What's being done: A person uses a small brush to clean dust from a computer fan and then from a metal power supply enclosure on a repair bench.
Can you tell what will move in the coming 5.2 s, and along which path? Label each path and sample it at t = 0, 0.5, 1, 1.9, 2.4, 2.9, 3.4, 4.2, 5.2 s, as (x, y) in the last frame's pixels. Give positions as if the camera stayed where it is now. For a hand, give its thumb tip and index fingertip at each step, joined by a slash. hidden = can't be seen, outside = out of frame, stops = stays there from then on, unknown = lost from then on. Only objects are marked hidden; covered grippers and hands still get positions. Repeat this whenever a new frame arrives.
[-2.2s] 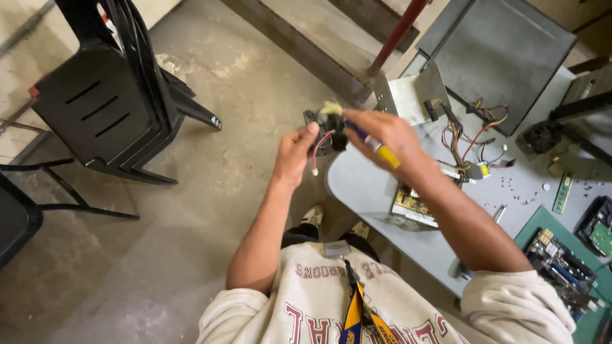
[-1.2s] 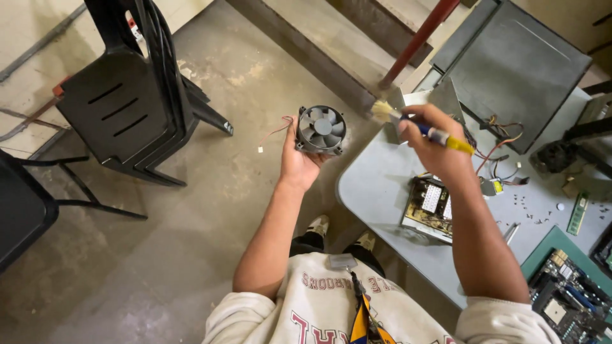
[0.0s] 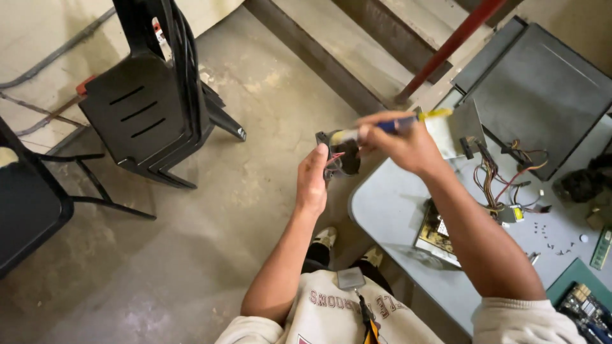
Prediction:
small black computer fan: (340, 156) (345, 147) (345, 148) (348, 145) (341, 138) (337, 137) (350, 138) (361, 135) (364, 132)
blue and yellow paintbrush: (390, 126) (386, 120) (389, 120) (386, 117) (417, 107) (406, 101) (390, 132) (398, 116) (422, 112)
left hand: (326, 143)/(340, 148) (334, 136)/(345, 139) (324, 130)/(342, 139) (330, 127)/(342, 130) (316, 125)/(342, 126) (311, 121)/(334, 123) (337, 126)/(341, 149) (355, 114)/(363, 124) (352, 110)/(360, 121)
right hand: (357, 138)/(353, 131) (362, 134)/(364, 128) (359, 128)/(355, 120) (355, 120)/(358, 115) (385, 102)/(391, 105) (390, 101)/(390, 84) (379, 143)/(370, 132) (377, 124)/(371, 107) (403, 119)/(396, 108)

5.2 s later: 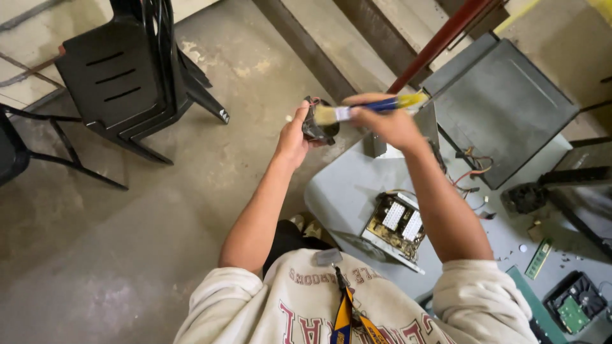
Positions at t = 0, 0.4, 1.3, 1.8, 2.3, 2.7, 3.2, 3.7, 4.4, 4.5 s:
small black computer fan: (320, 122) (323, 119) (329, 130) (321, 129) (329, 127) (322, 123) (333, 137) (337, 146) (333, 145) (336, 149)
blue and yellow paintbrush: (371, 107) (400, 97) (366, 115) (400, 119) (399, 112) (374, 137) (420, 101) (423, 85) (408, 101) (400, 118)
left hand: (308, 99)/(320, 112) (309, 102)/(321, 113) (315, 113)/(327, 116) (298, 119)/(313, 113) (318, 117)/(329, 110) (306, 124)/(317, 120) (323, 144)/(324, 134) (323, 147)/(331, 142) (319, 146)/(326, 145) (326, 143)/(334, 142)
right hand: (352, 112)/(348, 101) (376, 102)/(372, 92) (345, 125)/(340, 112) (371, 113)/(364, 102) (371, 114)/(363, 105) (356, 145)/(350, 137) (392, 89)/(394, 96) (391, 85)/(402, 92) (375, 104)/(379, 99) (359, 128)/(365, 122)

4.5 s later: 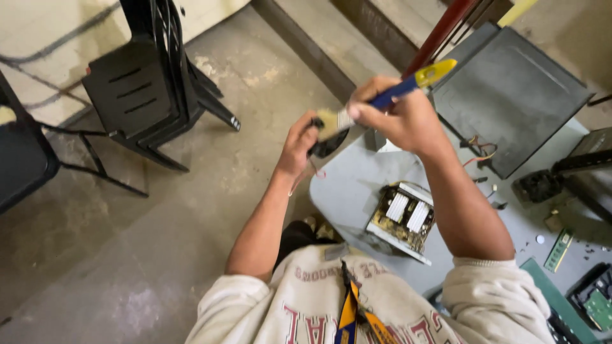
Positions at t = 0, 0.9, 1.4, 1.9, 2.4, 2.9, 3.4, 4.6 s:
small black computer fan: (329, 136) (322, 125) (327, 127) (319, 128) (314, 121) (306, 118) (309, 116) (296, 108)
blue and yellow paintbrush: (385, 98) (387, 83) (383, 97) (385, 108) (387, 113) (398, 111) (370, 121) (338, 153)
left hand: (318, 129)/(327, 130) (307, 113)/(307, 130) (312, 114)/(319, 129) (298, 106)/(316, 110) (309, 107)/(303, 104) (287, 96)/(295, 102) (290, 99)/(302, 104) (270, 98)/(287, 103)
right hand: (347, 111)/(353, 105) (372, 77)/(375, 77) (368, 97)/(365, 93) (355, 109)/(350, 101) (356, 120)/(354, 111) (369, 121)/(361, 113) (342, 122)/(335, 115) (329, 150)/(323, 145)

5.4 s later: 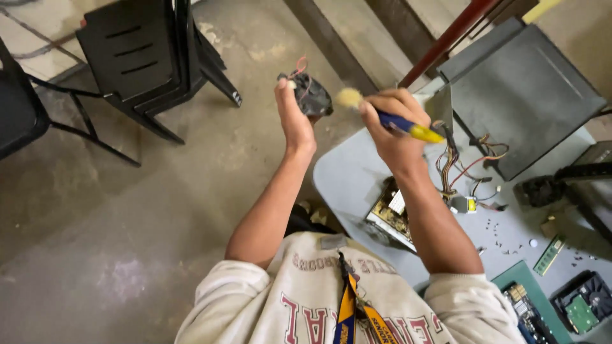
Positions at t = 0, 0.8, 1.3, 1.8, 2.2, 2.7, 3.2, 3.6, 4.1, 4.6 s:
small black computer fan: (310, 96) (304, 95) (306, 91) (301, 95) (300, 94) (299, 93) (304, 96) (322, 102) (316, 97) (316, 99)
blue and yellow paintbrush: (390, 119) (381, 114) (386, 104) (400, 100) (397, 106) (371, 127) (368, 118) (380, 118) (403, 135) (401, 126)
left hand: (281, 79)/(297, 82) (276, 82)/(296, 84) (278, 79)/(297, 78) (262, 72)/(291, 73) (263, 78)/(288, 74) (268, 75)/(284, 71) (282, 77)/(295, 68) (290, 80)/(313, 71) (298, 81)/(320, 82) (311, 95)/(315, 95)
right hand: (364, 103)/(365, 102) (345, 110)/(351, 106) (346, 102)/(352, 100) (369, 95)/(375, 95) (359, 99)/(365, 99) (345, 111)/(347, 107) (346, 103)/(341, 94) (358, 105)/(354, 90) (374, 111)/(361, 114) (355, 107)/(348, 111)

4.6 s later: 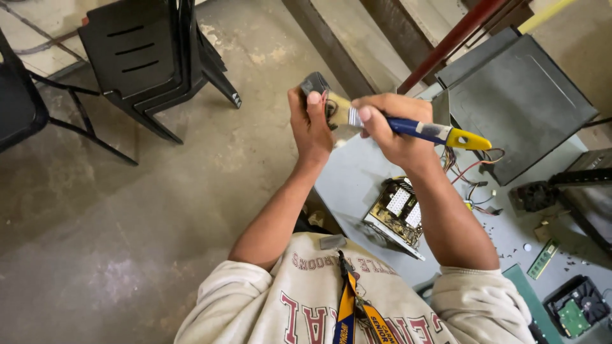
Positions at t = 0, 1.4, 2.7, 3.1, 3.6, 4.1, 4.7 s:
small black computer fan: (320, 98) (313, 92) (321, 93) (315, 91) (323, 92) (321, 91) (326, 87)
blue and yellow paintbrush: (404, 126) (439, 81) (403, 110) (430, 103) (427, 112) (428, 107) (420, 102)
left hand: (315, 95)/(319, 95) (306, 89)/(307, 88) (322, 91)/(321, 88) (309, 86)/(312, 86) (314, 92)/(318, 88) (318, 94)/(319, 90) (327, 91)/(328, 88)
right hand: (360, 106)/(352, 110) (386, 75)/(381, 65) (356, 116)/(349, 104) (383, 107)/(378, 105) (369, 115)/(361, 109) (369, 106)/(362, 105) (363, 99)/(355, 93)

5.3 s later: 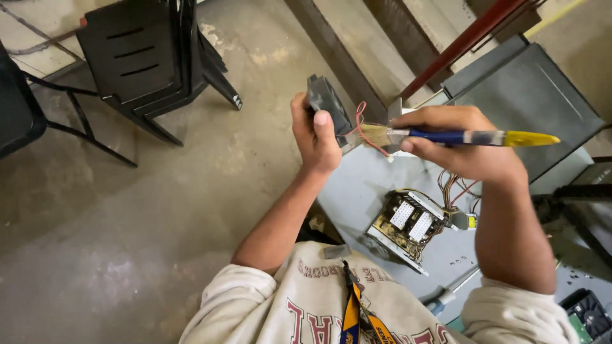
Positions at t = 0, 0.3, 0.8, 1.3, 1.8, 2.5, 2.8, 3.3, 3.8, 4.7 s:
small black computer fan: (328, 110) (327, 121) (321, 130) (307, 117) (332, 139) (325, 126) (321, 122) (324, 121) (328, 123) (328, 126)
blue and yellow paintbrush: (455, 138) (489, 156) (493, 199) (404, 163) (401, 135) (433, 157) (422, 188) (394, 167) (401, 165) (400, 141)
left hand: (320, 116)/(320, 102) (316, 136)/(315, 113) (305, 143)/(309, 123) (271, 119)/(283, 99) (298, 118)/(333, 109) (289, 114)/(339, 130) (291, 108)/(325, 118) (290, 107)/(334, 124) (303, 105)/(340, 128) (307, 101)/(339, 125)
right hand: (403, 146)/(394, 126) (440, 153)/(434, 126) (465, 197)/(473, 166) (382, 146)/(382, 131) (365, 130)/(367, 107) (409, 132)/(388, 117) (376, 167)/(375, 145) (370, 137)/(362, 133) (376, 138)/(362, 140) (346, 130)/(369, 122)

